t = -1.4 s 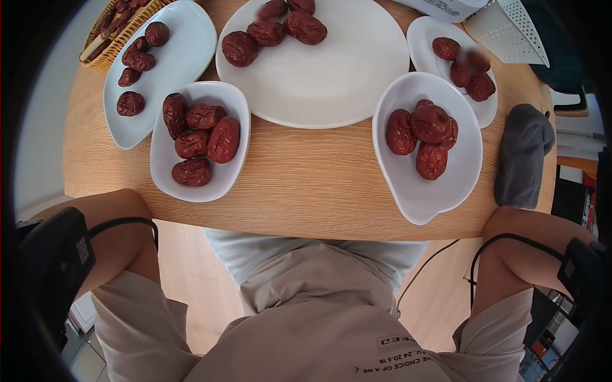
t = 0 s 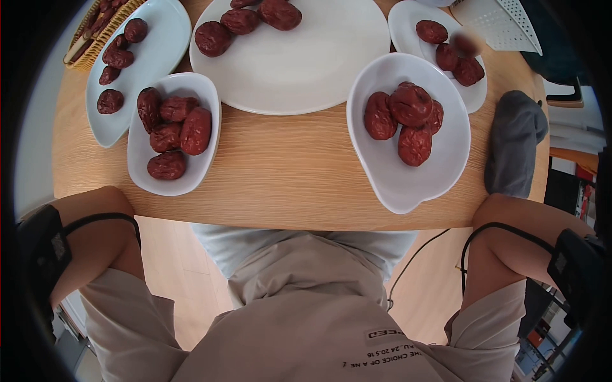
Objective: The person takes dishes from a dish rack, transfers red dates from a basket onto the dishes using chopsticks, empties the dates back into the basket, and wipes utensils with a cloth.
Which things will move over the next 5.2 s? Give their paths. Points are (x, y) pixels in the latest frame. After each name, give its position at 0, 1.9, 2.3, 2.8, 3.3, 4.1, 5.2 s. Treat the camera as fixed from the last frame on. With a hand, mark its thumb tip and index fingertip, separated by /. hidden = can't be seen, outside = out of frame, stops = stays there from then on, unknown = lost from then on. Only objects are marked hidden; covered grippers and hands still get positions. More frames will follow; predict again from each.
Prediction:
pale blue oblong plate: (137, 67) (137, 67) (137, 67) (133, 65) (103, 93) hidden hidden

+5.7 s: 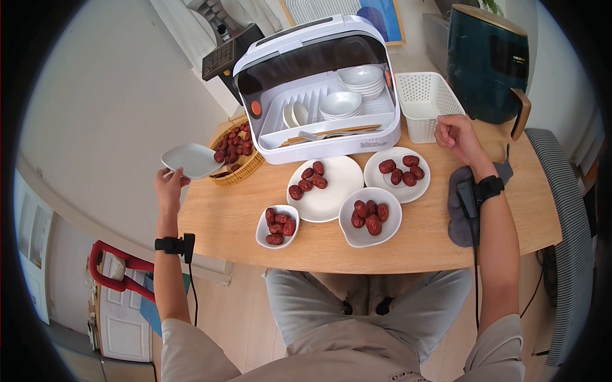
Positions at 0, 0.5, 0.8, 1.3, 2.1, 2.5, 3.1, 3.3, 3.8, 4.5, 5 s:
pale blue oblong plate: (192, 160) (198, 154) (198, 158) (224, 189) (256, 192) stops
small white squarish bowl: (277, 227) (277, 227) (277, 227) (277, 227) (277, 227) (277, 227) (280, 229) (262, 213) (205, 145) (266, 222) (279, 224)
left hand: (180, 168)/(172, 167) (191, 166)/(179, 162) (191, 170)/(181, 169) (202, 211)/(206, 205) (231, 208)/(236, 205) (227, 211)/(230, 206) (266, 237)/(269, 232) (243, 221)/(248, 217) (198, 149)/(192, 149) (245, 226)/(243, 222) (256, 235)/(261, 231)

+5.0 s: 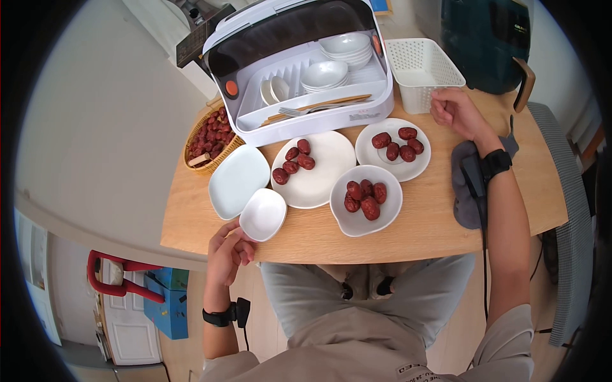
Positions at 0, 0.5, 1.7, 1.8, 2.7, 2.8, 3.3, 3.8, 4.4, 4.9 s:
white bowl with spout: (366, 201) (366, 201) (174, 122) (176, 117) (370, 215) (374, 212) stops
white saucer: (393, 150) (393, 150) (393, 150) (393, 150) (393, 150) (393, 150) (398, 149) (400, 130) (331, 137) (181, 135)
left hand: (240, 228)/(245, 223) (343, 238)/(356, 258) (168, 136)/(171, 146) (169, 134)/(176, 146) (328, 233)/(331, 256) (332, 231)/(335, 254) (322, 227)/(320, 258) (317, 163)/(333, 174) (292, 158)/(301, 158) (168, 144)/(175, 143)
right hand: (435, 91)/(447, 110) (434, 92)/(447, 110) (435, 90)/(446, 109) (435, 92)/(444, 109) (423, 131)/(423, 137) (424, 135)/(423, 137) (425, 130)/(422, 133) (431, 110)/(428, 112) (430, 116)/(432, 133) (432, 144)/(436, 154)

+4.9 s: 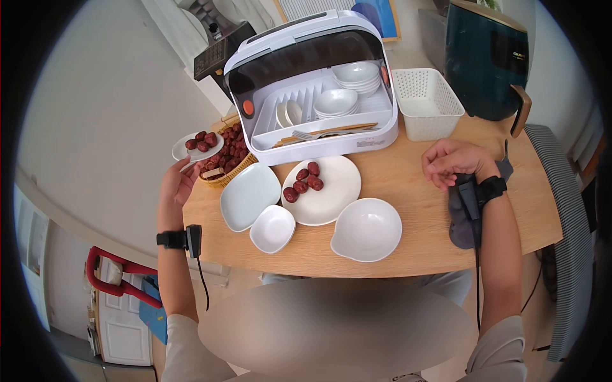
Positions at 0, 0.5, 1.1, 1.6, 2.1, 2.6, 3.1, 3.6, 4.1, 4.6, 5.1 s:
small white squarish bowl: (273, 229) (273, 229) (273, 229) (273, 222) (256, 241) stops
white saucer: (198, 147) (191, 142) (407, 174) (408, 172) (405, 171) (398, 172) stops
large white round plate: (321, 190) (321, 190) (321, 190) (321, 190) (321, 190) (321, 190) (322, 189) (321, 194) (224, 174) (209, 153) (251, 186)
left hand: (186, 155)/(193, 155) (188, 156)/(188, 158) (387, 189)/(389, 179) (315, 247)/(315, 233) (310, 266)/(308, 240) (344, 262)/(341, 234) (309, 214)/(324, 214) (306, 221)/(310, 214) (200, 203)/(212, 201) (183, 161)/(192, 162) (220, 211)/(232, 212)
right hand: (430, 170)/(433, 179) (429, 171)/(430, 179) (422, 144)/(414, 159) (419, 148)/(426, 160) (419, 154)/(430, 164) (418, 157)/(423, 160) (417, 160)/(423, 163) (418, 160)/(422, 164) (418, 159)/(422, 163) (419, 161)/(423, 164) (425, 165)/(412, 156)

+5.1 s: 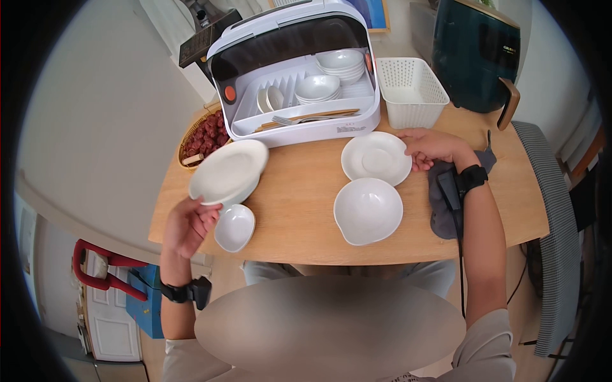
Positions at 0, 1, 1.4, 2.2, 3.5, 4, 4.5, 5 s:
small white squarish bowl: (234, 228) (234, 228) (234, 228) (250, 215) stops
large white round plate: (229, 171) (300, 176) stops
left hand: (198, 196)/(209, 197) (277, 198)/(296, 201) (263, 225)/(277, 219) (234, 239)/(236, 237) (291, 237)/(298, 206) (267, 138)/(269, 123) (267, 141)/(269, 125) (274, 141)/(271, 122)
right hand: (406, 152)/(394, 144) (403, 148)/(398, 144) (401, 147)/(396, 146) (401, 143)/(397, 146) (398, 143)/(397, 144) (329, 115)/(332, 106) (334, 128)/(338, 116) (332, 130)/(337, 124)

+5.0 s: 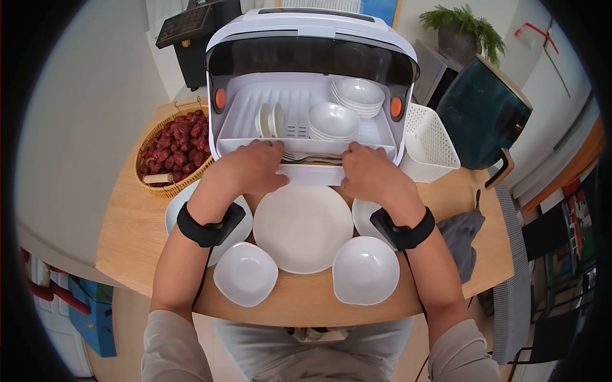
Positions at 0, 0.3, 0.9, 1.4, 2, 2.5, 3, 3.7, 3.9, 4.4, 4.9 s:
left hand: (280, 180)/(274, 151) (279, 177)/(271, 148) (281, 181)/(268, 149) (282, 181)/(266, 151) (281, 181)/(264, 155) (284, 177)/(265, 159) (284, 178)/(264, 159) (282, 181)/(262, 162) (282, 183)/(260, 162) (281, 184)/(259, 161) (278, 185)/(270, 155)
right hand: (353, 180)/(357, 171) (353, 183)/(354, 170) (365, 182)/(370, 171) (365, 180)/(367, 168) (364, 176)/(363, 168) (356, 173)/(354, 163) (361, 173)/(357, 170) (362, 178)/(359, 168) (364, 181)/(362, 167) (356, 186)/(356, 162) (349, 180)/(357, 164)

